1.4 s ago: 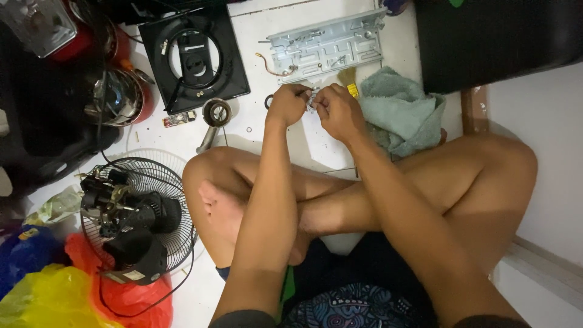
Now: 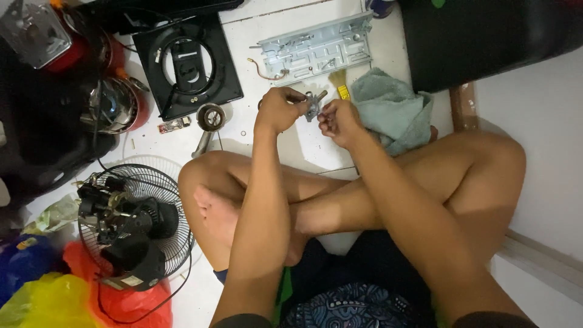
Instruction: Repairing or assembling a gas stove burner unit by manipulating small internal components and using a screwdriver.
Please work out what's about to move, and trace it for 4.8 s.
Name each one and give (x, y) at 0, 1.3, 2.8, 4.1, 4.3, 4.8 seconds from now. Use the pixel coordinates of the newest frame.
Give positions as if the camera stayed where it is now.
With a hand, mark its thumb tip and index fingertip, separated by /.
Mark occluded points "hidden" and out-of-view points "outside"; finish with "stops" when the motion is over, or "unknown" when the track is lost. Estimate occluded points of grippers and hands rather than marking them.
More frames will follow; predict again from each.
silver gas valve with brass stem: (313, 106) (281, 70) (292, 86) (290, 73) (291, 72) (298, 74)
left hand: (305, 105)/(300, 98) (263, 74)/(275, 70) (278, 80)/(295, 80) (258, 55)/(301, 50) (258, 55)/(301, 49) (267, 56)/(310, 51)
right hand: (328, 108)/(328, 110) (298, 134)/(292, 130) (313, 99)/(325, 69) (315, 91)/(315, 84) (315, 90)/(315, 82) (318, 88)/(321, 81)

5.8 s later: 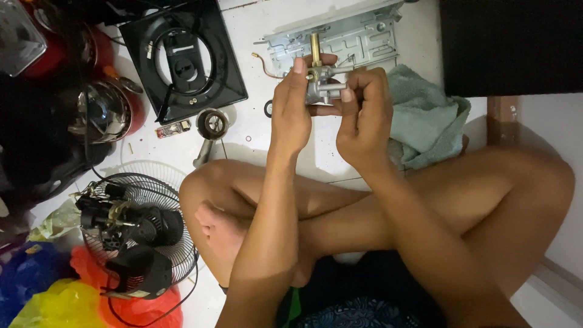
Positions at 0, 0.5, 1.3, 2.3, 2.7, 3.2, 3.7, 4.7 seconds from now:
silver gas valve with brass stem: (322, 84) (317, 86) (324, 88) (324, 88) (316, 89) (319, 85) (289, 87) (284, 101)
left hand: (296, 63)/(333, 60) (283, 62)/(332, 74) (294, 62)/(319, 118) (301, 70)/(336, 92) (291, 83)/(330, 70) (295, 85)/(333, 57) (287, 78)/(291, 65) (305, 104)/(284, 85)
right hand: (346, 90)/(347, 87) (340, 91)/(340, 91) (348, 92)/(347, 94) (348, 96)/(346, 100) (328, 116)/(334, 110) (342, 106)/(347, 101) (316, 121)/(311, 113) (299, 137)/(303, 133)

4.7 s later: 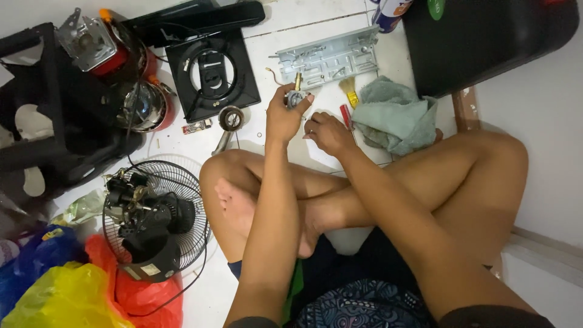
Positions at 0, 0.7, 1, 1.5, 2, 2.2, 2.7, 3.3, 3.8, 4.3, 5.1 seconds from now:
silver gas valve with brass stem: (295, 97) (297, 94) (298, 94) (310, 91) (305, 89) (300, 89) (299, 90) (324, 97) (324, 95) (317, 87) (318, 92)
left hand: (312, 96)/(295, 87) (312, 93)/(297, 85) (312, 93)/(298, 83) (323, 103)/(307, 78) (320, 99)/(301, 76) (317, 96)/(297, 75) (316, 96)/(295, 77) (329, 111)/(323, 85) (326, 109)/(326, 82) (323, 101)/(316, 72) (321, 106)/(317, 74)
right hand: (306, 136)/(309, 134) (303, 135)/(302, 125) (302, 132)/(306, 129) (305, 128)/(307, 133) (302, 121)/(301, 125) (302, 127)/(303, 126) (307, 125)/(305, 123) (332, 93)/(332, 91) (325, 96)/(324, 94) (339, 107)/(337, 107) (334, 103)/(332, 103)

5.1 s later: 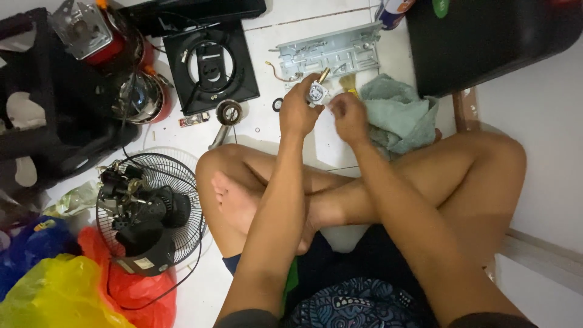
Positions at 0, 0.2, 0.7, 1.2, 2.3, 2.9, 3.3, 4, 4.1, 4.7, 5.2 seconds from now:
silver gas valve with brass stem: (317, 93) (316, 99) (320, 109) (317, 113) (310, 113) (308, 109) (309, 110) (309, 112) (312, 104) stops
left hand: (320, 107)/(316, 74) (318, 113)/(319, 84) (323, 122)/(326, 92) (311, 125)/(320, 101) (274, 103)/(275, 90) (271, 101)/(270, 89) (272, 100)/(273, 89) (273, 99)/(273, 90) (272, 98)/(273, 88) (279, 32)/(278, 49) (285, 31)/(288, 37)
right hand: (333, 105)/(331, 105) (336, 97)/(338, 96) (321, 109)/(321, 108) (328, 104)/(324, 101) (324, 106)/(320, 105) (321, 108)/(319, 107) (320, 113)/(319, 112) (322, 118)/(319, 115) (326, 113)/(322, 110) (369, 57)/(369, 63) (365, 39)/(365, 43)

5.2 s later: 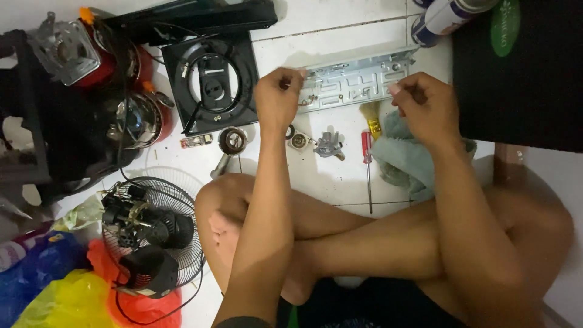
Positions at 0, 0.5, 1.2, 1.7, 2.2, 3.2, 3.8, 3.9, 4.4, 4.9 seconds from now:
small square red and silver camping stove: (69, 52) (69, 52) (69, 52) (92, 57) (83, 57) outside (333, 179) (343, 183) (356, 185) (351, 187)
left hand: (298, 76)/(302, 80) (300, 76)/(301, 84) (305, 85)/(310, 69) (114, 60)/(74, 84) (96, 61)/(63, 69) (15, 37)/outside (326, 190)/(307, 147) (341, 199)/(326, 158) (367, 218)/(339, 158) (356, 207)/(334, 148)
right hand: (397, 89)/(396, 94) (389, 94)/(387, 95) (384, 92)/(376, 99) (389, 104)/(386, 104) (390, 108)/(388, 111) (395, 105)/(391, 107) (396, 157)/(370, 135) (383, 168)/(365, 145) (379, 166)/(384, 135) (340, 189)/(377, 137)

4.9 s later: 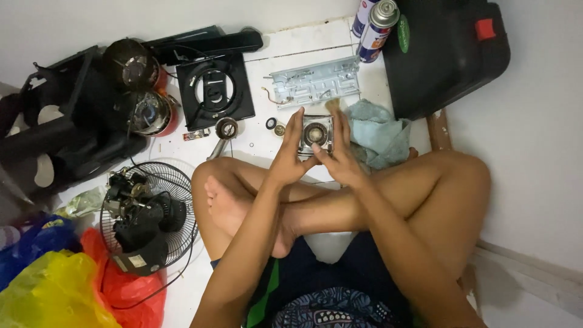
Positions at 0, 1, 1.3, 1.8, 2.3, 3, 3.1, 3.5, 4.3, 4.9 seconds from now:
small square red and silver camping stove: (316, 136) (300, 128) (244, 122) (262, 129) (275, 130) (299, 141) (298, 139) (297, 136) (299, 136) (290, 136)
left hand: (322, 157)/(302, 107) (269, 124)/(282, 118) (215, 127)/(241, 115) (231, 134)/(258, 123) (246, 132)/(265, 121) (284, 132)/(291, 113) (281, 132)/(291, 116) (274, 126)/(290, 122) (281, 126)/(291, 117) (264, 112)/(287, 122)
right hand: (310, 141)/(332, 104) (352, 117)/(334, 94) (339, 121)/(339, 123) (326, 141)/(336, 126) (323, 130)/(331, 129) (287, 176)/(284, 150) (290, 167)/(280, 157) (294, 161)/(286, 148) (297, 153)/(295, 139) (297, 159)/(293, 162)

